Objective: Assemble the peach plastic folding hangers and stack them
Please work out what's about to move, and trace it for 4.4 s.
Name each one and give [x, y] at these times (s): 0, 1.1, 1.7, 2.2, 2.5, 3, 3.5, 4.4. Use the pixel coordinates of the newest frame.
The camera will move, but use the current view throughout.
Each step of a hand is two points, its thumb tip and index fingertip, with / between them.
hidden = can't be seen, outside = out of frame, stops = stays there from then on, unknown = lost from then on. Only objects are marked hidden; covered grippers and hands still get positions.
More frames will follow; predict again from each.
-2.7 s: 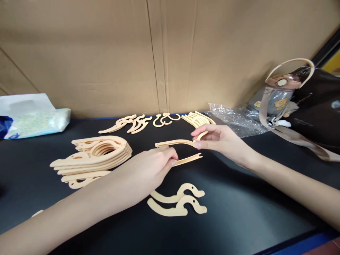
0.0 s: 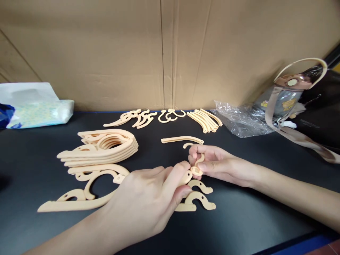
peach curved hanger arm: [178, 181] [180, 205] [179, 181] [165, 177] [163, 175] [162, 171] [163, 170] [160, 171]
peach notched hanger end piece: [190, 186] [183, 224] [179, 221] stops
left hand: [183, 184]/[185, 176] [212, 253]/[184, 214] [187, 185]/[177, 190] [189, 188]/[179, 192] [189, 187]/[180, 190] [186, 182]/[179, 187] [186, 180]/[177, 186] [189, 178]/[185, 174]
right hand: [197, 167]/[196, 162] [193, 171]/[185, 158] [196, 168]/[194, 156] [197, 175]/[197, 163] [201, 175]/[198, 162] [203, 174]/[203, 161] [203, 174]/[204, 162] [193, 172]/[200, 163]

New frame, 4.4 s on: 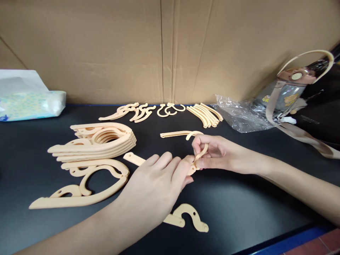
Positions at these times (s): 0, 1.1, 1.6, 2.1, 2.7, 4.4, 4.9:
peach plastic hanger hook: [204, 147] [205, 148] [199, 166] [203, 149] [204, 149] [199, 137] [192, 148]
peach curved hanger arm: [159, 166] [160, 162] [162, 161] [159, 161] [161, 161] [172, 183] [178, 188]
left hand: [190, 174]/[185, 169] [184, 167]/[193, 159] [182, 168]/[196, 164] [182, 165]/[196, 157] [182, 168]/[201, 156] [187, 177]/[191, 171] [190, 184]/[186, 181]
right hand: [194, 167]/[202, 158] [198, 162]/[202, 154] [198, 183]/[194, 168] [200, 161]/[207, 152] [202, 160]/[205, 152] unknown

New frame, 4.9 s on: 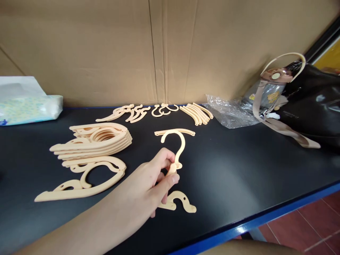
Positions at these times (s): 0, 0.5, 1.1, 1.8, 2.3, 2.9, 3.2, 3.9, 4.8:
peach plastic hanger hook: [181, 142] [169, 117] [157, 123] [164, 136] [163, 138] [162, 138] [164, 137] [165, 137] [175, 145]
peach curved hanger arm: [169, 177] [157, 156] [144, 171] [149, 181] [153, 186] [143, 201] [144, 197] [150, 190] [150, 200]
peach curved hanger arm: [175, 131] [175, 131] [175, 131] [175, 131] [176, 131] [204, 137] [199, 140] [190, 162] [192, 167]
peach notched hanger end piece: hidden [204, 201] [193, 173] [192, 166] [199, 166] stops
left hand: [179, 173]/[176, 171] [173, 151]/[172, 141] [161, 143]/[170, 150] [164, 152]/[171, 159] [169, 154]/[175, 156] [173, 154]/[175, 156] [171, 155]/[174, 157] [168, 151]/[176, 166] [181, 163]/[188, 173]

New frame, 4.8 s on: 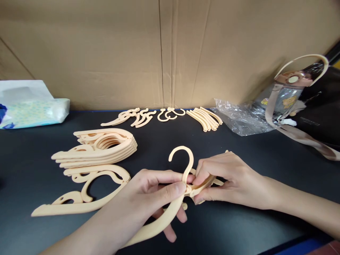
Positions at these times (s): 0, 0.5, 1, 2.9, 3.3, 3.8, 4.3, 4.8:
peach plastic hanger hook: [189, 159] [187, 157] [181, 142] [199, 126] [199, 126] [196, 130] [195, 129] [203, 128]
peach curved hanger arm: [158, 225] [161, 219] [178, 184] [190, 153] [185, 156] [184, 161] [183, 172] [184, 174]
peach curved hanger arm: [206, 183] [207, 184] [205, 170] [225, 141] [225, 141] [225, 144] [222, 146] [220, 146]
peach notched hanger end piece: [180, 205] [180, 205] [180, 205] [194, 200] [160, 186] [157, 178] [161, 185] [162, 186]
left hand: [195, 180]/[202, 191] [192, 184]/[194, 208] [182, 182]/[189, 175] [171, 204]/[186, 208] [169, 178]/[157, 195] [161, 175]/[154, 196] [172, 182]/[157, 199] [165, 185]/[159, 205]
right hand: [196, 204]/[199, 193] [192, 204]/[196, 193] [188, 175]/[197, 175] unknown

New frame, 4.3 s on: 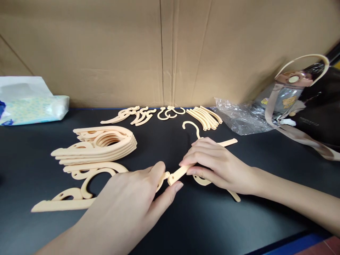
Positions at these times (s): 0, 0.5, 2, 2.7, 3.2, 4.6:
peach plastic hanger hook: [194, 127] [202, 126] [192, 134] [192, 134] [187, 142] [179, 142]
peach curved hanger arm: [182, 170] [183, 171] [182, 183] [175, 158] [175, 164] [164, 143]
peach curved hanger arm: [222, 145] [219, 144] [216, 146] [217, 149] [206, 158] [191, 160]
peach notched hanger end piece: [160, 182] [162, 184] [175, 178] [164, 153] [162, 159] [169, 135]
left hand: [171, 179]/[156, 196] [165, 183]/[158, 202] [173, 188]/[186, 167] [151, 163]/[168, 154] [144, 166]/[163, 164] [175, 183]/[180, 165]
right hand: [187, 171]/[183, 170] [186, 173]/[181, 172] [188, 185]/[189, 160] [192, 156]/[185, 157] [190, 164]/[192, 154] [196, 183]/[205, 173]

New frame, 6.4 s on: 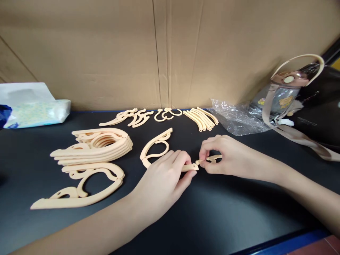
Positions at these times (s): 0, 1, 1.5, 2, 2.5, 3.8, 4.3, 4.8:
peach plastic hanger hook: [164, 148] [163, 149] [162, 148] [161, 147] [164, 146] [184, 165] [170, 157] [159, 150]
peach curved hanger arm: [149, 145] [146, 145] [143, 144] [135, 142] [134, 140] [152, 154] [152, 157] [140, 148]
peach curved hanger arm: [181, 169] [181, 169] [180, 170] [179, 176] [180, 177] [205, 217] [188, 189] [181, 172]
peach notched hanger end piece: [161, 140] [157, 136] [154, 134] [140, 134] [138, 133] [157, 144] [167, 151] [148, 138]
peach notched hanger end piece: [214, 159] [214, 162] [211, 170] [218, 177] [223, 186] [204, 150] [182, 136] [211, 154]
left hand: [188, 169]/[189, 173] [192, 171]/[198, 167] [192, 169]/[196, 174] [193, 177]/[198, 182] [198, 181]/[197, 187] [228, 242]/[228, 235] [209, 201]/[207, 194] [193, 174]/[195, 175]
right hand: [203, 163]/[204, 166] [199, 167]/[201, 170] [196, 171]/[203, 174] [198, 182]/[206, 180] [199, 188]/[209, 188] [192, 161]/[189, 157] [168, 142]/[170, 142] [202, 171]/[197, 167]

